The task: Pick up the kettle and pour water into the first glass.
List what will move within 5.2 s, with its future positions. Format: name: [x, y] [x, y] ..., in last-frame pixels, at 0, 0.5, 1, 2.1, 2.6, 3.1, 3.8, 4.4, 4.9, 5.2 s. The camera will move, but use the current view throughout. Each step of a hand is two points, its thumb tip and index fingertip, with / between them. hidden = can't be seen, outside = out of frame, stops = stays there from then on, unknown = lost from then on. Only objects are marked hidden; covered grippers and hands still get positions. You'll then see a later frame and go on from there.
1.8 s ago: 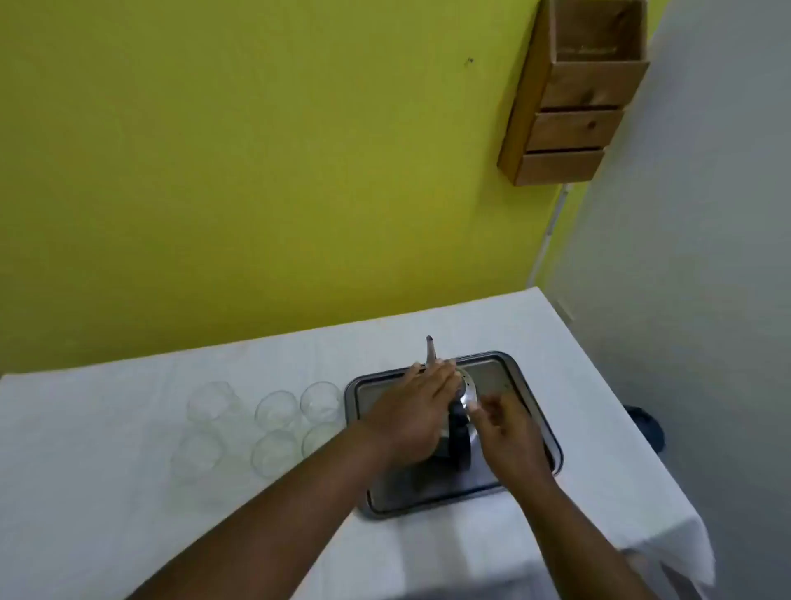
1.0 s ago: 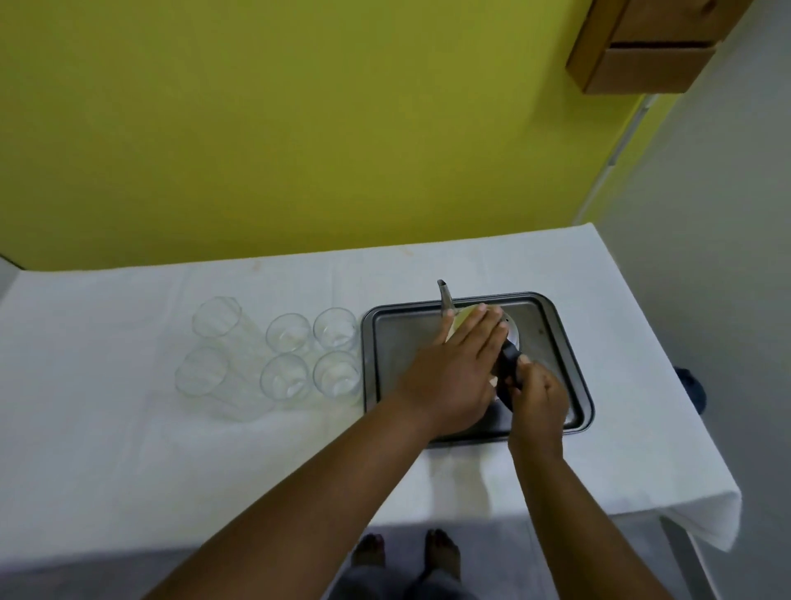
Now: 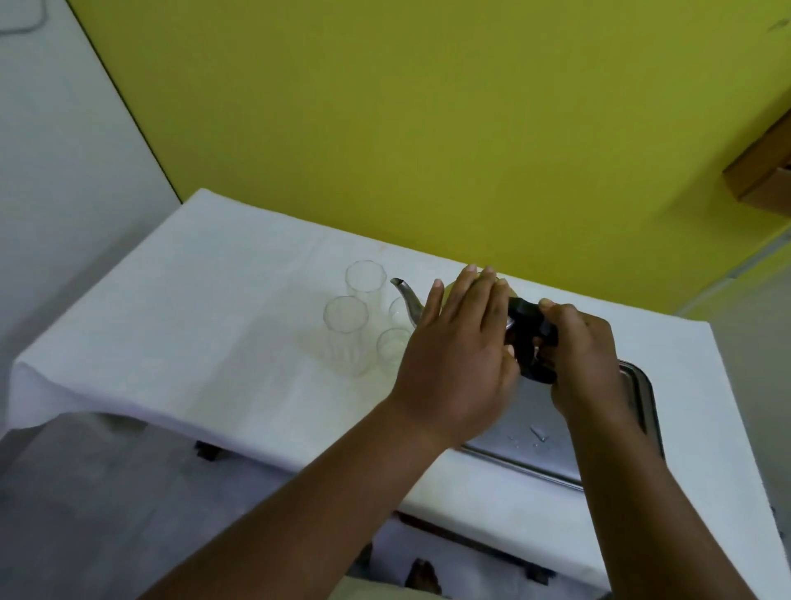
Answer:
steel kettle with black handle: [476, 340] [447, 356] [455, 355] [468, 347] [470, 348] [470, 347] [470, 345] [470, 343] [453, 348] [437, 328]
left hand: [502, 345]/[498, 283] [455, 342]/[449, 283] [454, 342]/[447, 283] [460, 342]/[450, 276] [460, 343]/[451, 276] [459, 344]/[451, 275] [458, 342]/[449, 273] [459, 343]/[448, 273] [460, 341]/[456, 277] [464, 324]/[462, 262]
right hand: [541, 300]/[522, 320] [494, 297]/[484, 331] [495, 292]/[487, 326] [500, 279]/[498, 319] [502, 279]/[503, 322] [501, 279]/[498, 319] [500, 276]/[503, 320] [502, 274]/[497, 314] [502, 291]/[497, 326] [510, 286]/[494, 316]

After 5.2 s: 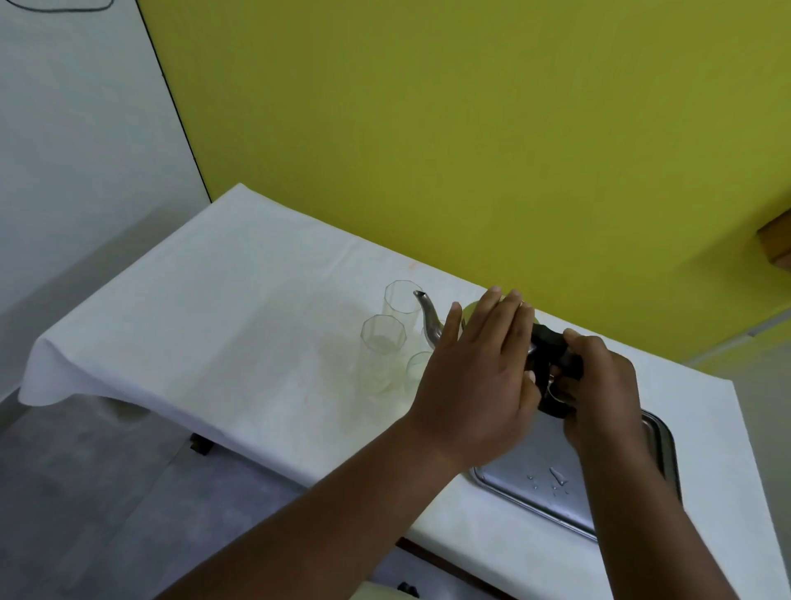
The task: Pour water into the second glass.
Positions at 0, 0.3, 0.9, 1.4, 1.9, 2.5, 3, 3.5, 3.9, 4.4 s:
steel kettle with black handle: [492, 367] [499, 331] [517, 336] [526, 336] [532, 336] [538, 336] stops
left hand: [523, 368]/[525, 304] [519, 319]/[521, 260] [507, 321]/[503, 265] [513, 318]/[508, 260] [515, 318]/[512, 259] [519, 320]/[517, 258] stops
right hand: [565, 332]/[552, 362] [570, 280]/[549, 306] [549, 268]/[555, 307] [554, 263]/[560, 304] [559, 259]/[564, 303] [565, 259]/[566, 300] [567, 257]/[572, 302] stops

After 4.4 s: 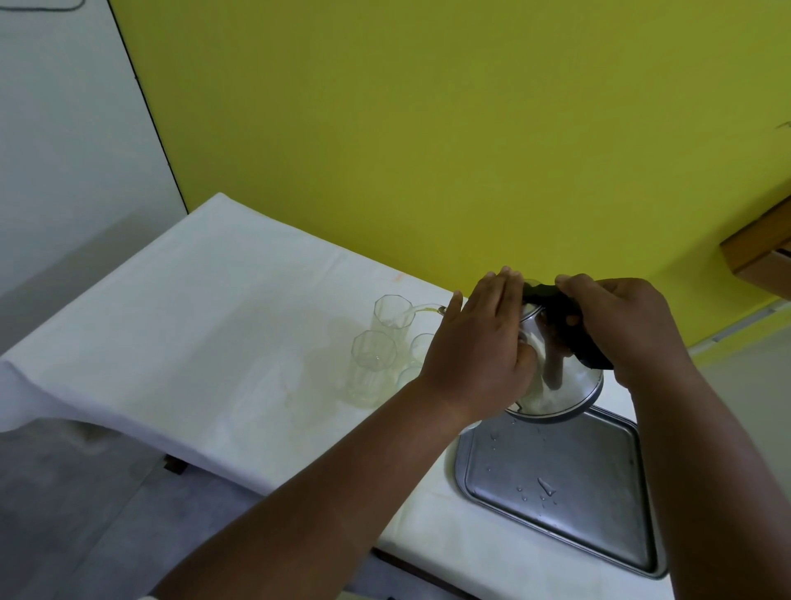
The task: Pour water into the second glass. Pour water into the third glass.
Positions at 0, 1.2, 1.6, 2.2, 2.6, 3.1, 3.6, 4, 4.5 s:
steel kettle with black handle: [536, 353] [515, 341] [554, 402] [549, 448] [554, 449] [560, 451] [559, 454] [542, 454] [543, 402]
left hand: [517, 337]/[512, 274] [556, 341]/[565, 286] [579, 399]/[583, 330] [521, 438]/[524, 368] [521, 442]/[524, 369] [526, 441]/[529, 367] [528, 447]/[535, 371] [553, 456]/[566, 383] [555, 394]/[560, 330]
right hand: [561, 275]/[564, 318] [602, 320]/[605, 353] [630, 354]/[612, 388] [564, 378]/[561, 412] [568, 375]/[576, 425] [583, 376]/[572, 407] [590, 384]/[571, 413] [611, 410]/[584, 435] [604, 352]/[584, 382]

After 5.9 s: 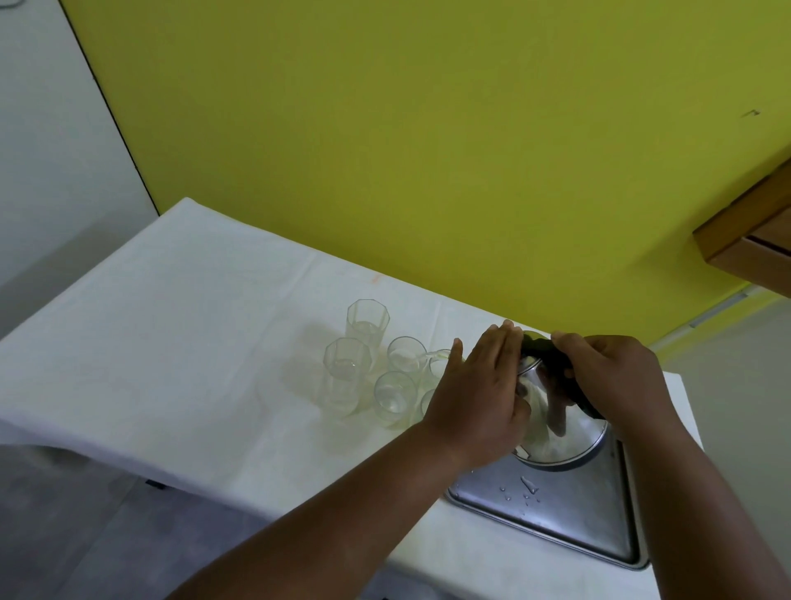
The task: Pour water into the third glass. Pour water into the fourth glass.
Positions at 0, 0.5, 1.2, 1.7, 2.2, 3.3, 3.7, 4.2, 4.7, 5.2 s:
steel kettle with black handle: [541, 401] [546, 404] [537, 406] [539, 397] [572, 416] [588, 422] [590, 421] [592, 422] [574, 427] [563, 439]
left hand: [517, 390]/[513, 324] [520, 392]/[517, 325] [524, 396]/[528, 331] [556, 391]/[567, 327] [553, 399]/[551, 337] [558, 406]/[558, 341] [558, 406]/[558, 340] [562, 407]/[562, 342] [568, 415]/[577, 352] [553, 436]/[557, 362]
right hand: [557, 331]/[563, 377] [564, 331]/[569, 378] [574, 344]/[566, 388] [611, 353]/[596, 388] [594, 345]/[595, 391] [597, 348]/[610, 400] [601, 348]/[610, 398] [604, 349]/[614, 400] [625, 371]/[600, 410] [604, 375]/[600, 421]

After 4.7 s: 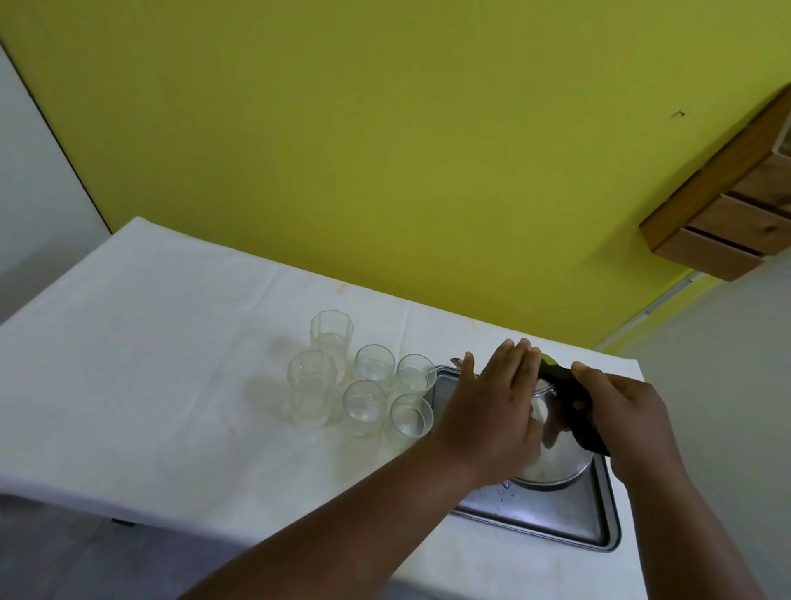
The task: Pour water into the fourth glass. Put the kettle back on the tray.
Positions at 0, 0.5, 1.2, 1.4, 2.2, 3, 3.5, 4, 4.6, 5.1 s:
steel kettle with black handle: [534, 421] [523, 433] [531, 458] [533, 458] [542, 460] [542, 466] [511, 469] [533, 447] [544, 439] [546, 439]
left hand: [527, 410]/[532, 348] [513, 431]/[513, 359] [495, 461]/[489, 384] [496, 462]/[490, 385] [501, 463]/[495, 385] [503, 467]/[500, 387] [515, 472]/[518, 400] [545, 448]/[565, 391] [534, 463]/[569, 407] [525, 442]/[566, 397]
right hand: [576, 363]/[558, 401] [557, 368]/[558, 413] [527, 386]/[553, 435] [529, 386]/[556, 436] [535, 385]/[562, 435] [542, 390]/[558, 439] [558, 424]/[548, 464] [578, 462]/[557, 473] [542, 478]/[534, 468] [590, 465]/[574, 488]

